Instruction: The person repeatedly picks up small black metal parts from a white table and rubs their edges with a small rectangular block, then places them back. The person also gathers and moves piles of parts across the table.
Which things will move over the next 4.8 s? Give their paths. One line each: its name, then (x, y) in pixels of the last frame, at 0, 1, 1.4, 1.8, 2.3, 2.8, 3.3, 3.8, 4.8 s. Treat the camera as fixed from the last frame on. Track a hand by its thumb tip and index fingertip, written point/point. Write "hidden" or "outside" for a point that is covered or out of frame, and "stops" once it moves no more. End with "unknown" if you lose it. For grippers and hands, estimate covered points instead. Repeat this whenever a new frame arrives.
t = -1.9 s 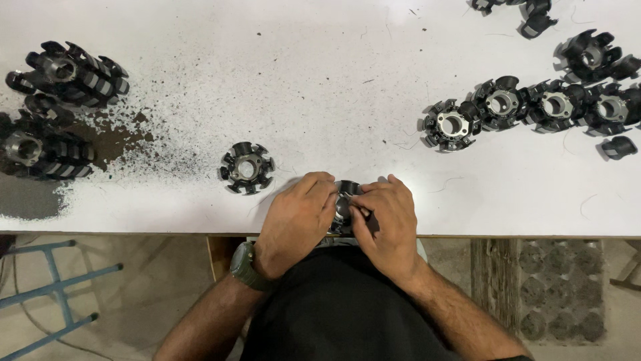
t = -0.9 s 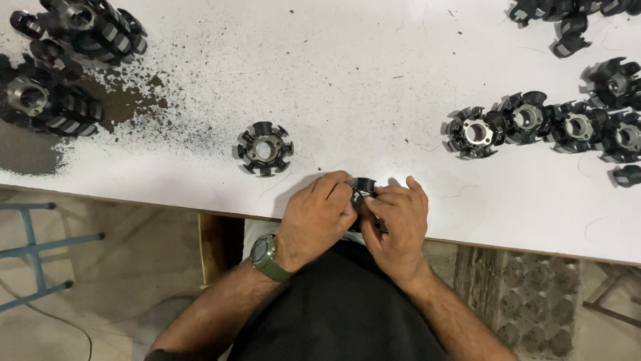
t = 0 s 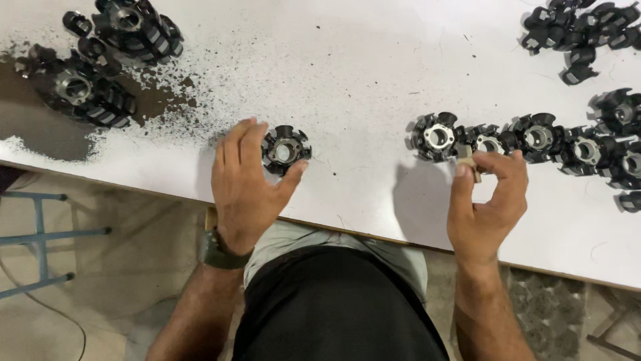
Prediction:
small rectangular block tool: (468, 160) (395, 198) (402, 204) (393, 219) (389, 217) (395, 219) (390, 219) (399, 212) (389, 216)
black spoked stator core: (284, 150) (363, 204) (372, 202) (368, 206) stops
left hand: (303, 165)/(268, 129) (336, 209)/(332, 204) (369, 213)/(376, 194) (365, 208)/(366, 196) (368, 213)/(369, 203) (369, 207)/(365, 202) (369, 207)/(368, 201) (367, 201)/(368, 184) (364, 196)/(367, 187)
right hand: (459, 164)/(468, 160) (386, 197)/(394, 187) (393, 203)/(403, 191) (384, 219)/(392, 209) (382, 216)/(388, 205) (386, 217)/(393, 209) (382, 217)/(387, 207) (392, 210)/(398, 202) (381, 216)/(387, 205)

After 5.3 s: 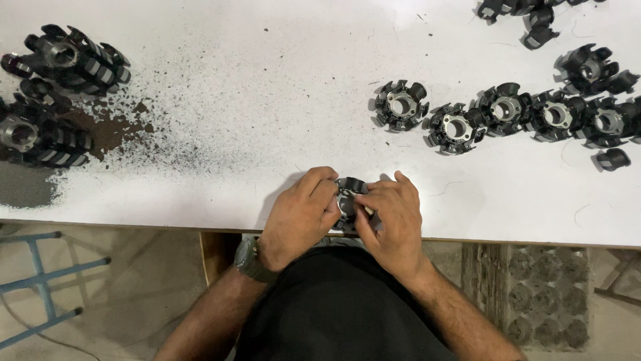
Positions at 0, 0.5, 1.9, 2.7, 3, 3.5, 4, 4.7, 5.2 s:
small rectangular block tool: (367, 210) (365, 211) (364, 192) (382, 196) (365, 206) (358, 215) (355, 213) stops
black spoked stator core: (349, 205) (350, 205) (454, 65) stops
black spoked stator core: (60, 53) (60, 53) (174, 132) (329, 198) stops
left hand: (333, 199)/(334, 189) (336, 199)/(335, 188) (215, 163)/(140, 89) (350, 223)/(339, 174) (335, 203)/(330, 190) (331, 205)/(330, 194) (337, 208)/(334, 199) (335, 203)/(331, 199) (330, 201)/(326, 195)
right hand: (357, 210)/(359, 198) (354, 208)/(356, 198) (366, 199)/(369, 188) (381, 202)/(390, 189) (361, 209)/(367, 198) (350, 213)/(354, 203) stops

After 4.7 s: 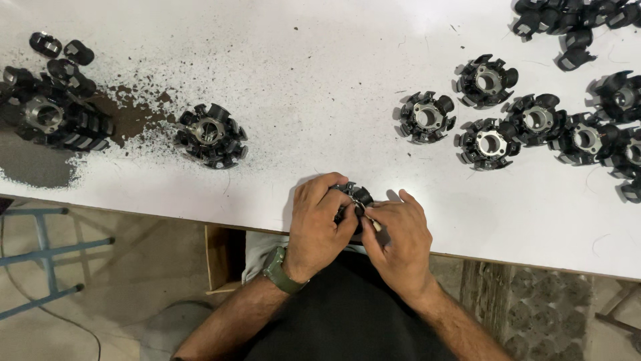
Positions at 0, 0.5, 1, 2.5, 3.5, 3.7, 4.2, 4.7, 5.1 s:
small rectangular block tool: (374, 223) (374, 218) (381, 211) (368, 219) (469, 193) (495, 176) (490, 180) (376, 217) (373, 215)
black spoked stator core: (350, 208) (348, 206) (348, 208) (352, 215) (449, 190) (479, 177) stops
black spoked stator core: (209, 131) (209, 131) (209, 131) (209, 131) (211, 128) (223, 125) (348, 202) stops
left hand: (350, 209)/(347, 204) (346, 206)/(343, 200) (341, 197)/(343, 185) (339, 206)/(338, 199) (243, 137)/(184, 88) (264, 142)/(214, 78) (361, 225)/(359, 185) (348, 205)/(347, 197) (349, 211)/(350, 201)
right hand: (364, 220)/(369, 211) (368, 218)/(372, 208) (371, 208)/(377, 202) (358, 219)/(363, 209) (456, 190)/(468, 183) (488, 175)/(500, 173) (481, 185)/(496, 183) (367, 215)/(374, 203) (365, 216)/(369, 204)

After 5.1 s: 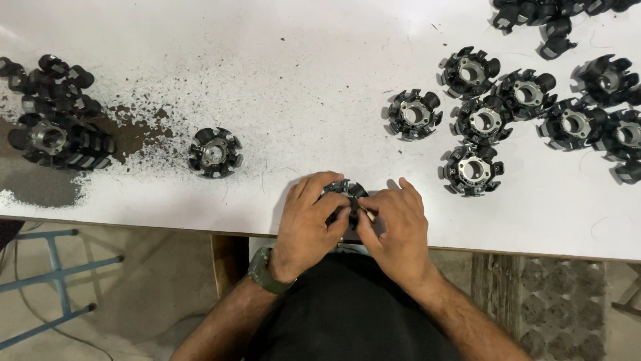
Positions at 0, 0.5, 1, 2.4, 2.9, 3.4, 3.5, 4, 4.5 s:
small rectangular block tool: (369, 214) (369, 213) (369, 214) (373, 211) (370, 214) (369, 215) (369, 218) (367, 220) (401, 202)
black spoked stator core: (345, 205) (346, 204) (347, 204) (347, 207) (349, 209) (349, 209) (349, 210) (350, 209) (380, 191)
left hand: (346, 211)/(345, 201) (345, 205)/(340, 205) (346, 205)/(342, 202) (340, 196)/(340, 186) (339, 200)/(338, 192) (336, 204)/(333, 198) (335, 205)/(332, 199) (336, 205)/(332, 202) (293, 185)/(285, 172)
right hand: (362, 215)/(364, 203) (363, 214)/(365, 203) (362, 215)/(364, 205) (364, 210)/(367, 201) (361, 213)/(364, 203) (360, 215)/(361, 204) (358, 217)/(361, 207) (357, 216)/(359, 207) (390, 194)/(391, 186)

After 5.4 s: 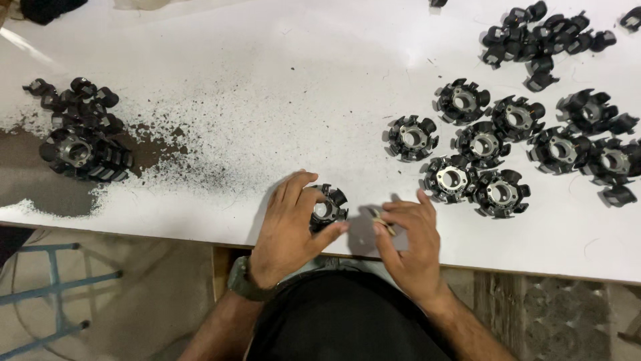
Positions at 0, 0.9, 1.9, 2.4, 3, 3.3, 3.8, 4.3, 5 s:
small rectangular block tool: (382, 221) (353, 220) (352, 222) (352, 222) (358, 222) (354, 222) (351, 223) (355, 216) (351, 224)
left hand: (341, 226)/(320, 197) (329, 213)/(325, 204) (330, 214)/(326, 210) (325, 212)/(323, 206) (332, 213)/(327, 207) (328, 213)/(323, 211) (329, 213)/(325, 211) (325, 205)/(318, 195) (319, 209)/(318, 201)
right hand: (378, 226)/(385, 216) (347, 222)/(349, 210) (346, 222)/(349, 212) (345, 220)/(347, 211) (348, 222)/(353, 212) (346, 223)/(350, 214) (346, 222)/(344, 212) (347, 213)/(351, 206) (342, 226)/(344, 215)

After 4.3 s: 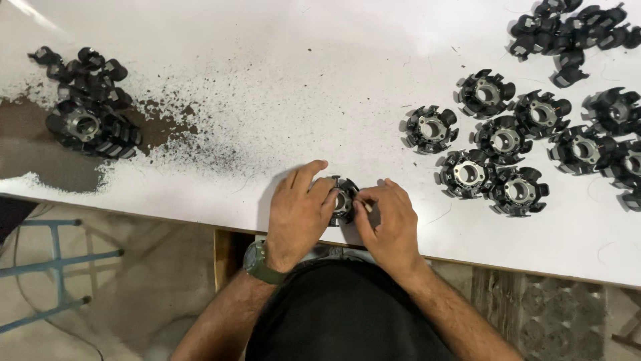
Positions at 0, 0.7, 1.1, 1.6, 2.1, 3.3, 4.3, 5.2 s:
small rectangular block tool: (367, 207) (362, 214) (362, 212) (408, 203) (455, 195) (434, 210) (388, 226) (387, 228)
black spoked stator core: (337, 201) (344, 207) (343, 207) (343, 208) (435, 194) (507, 170) stops
black spoked stator core: (83, 125) (83, 125) (83, 125) (83, 125) (86, 118) (366, 214) stops
left hand: (336, 194)/(330, 183) (330, 197)/(330, 189) (326, 205)/(325, 197) (327, 208)/(327, 200) (122, 109)/(50, 103) (375, 251)/(387, 179) (370, 221)/(369, 212) (366, 218)/(365, 212)
right hand: (358, 203)/(363, 196) (353, 215)/(355, 205) (353, 215)/(355, 202) (352, 214)/(351, 204) (444, 193)/(454, 187) (431, 213)/(440, 203) (381, 223)/(385, 215) (380, 226)/(382, 218)

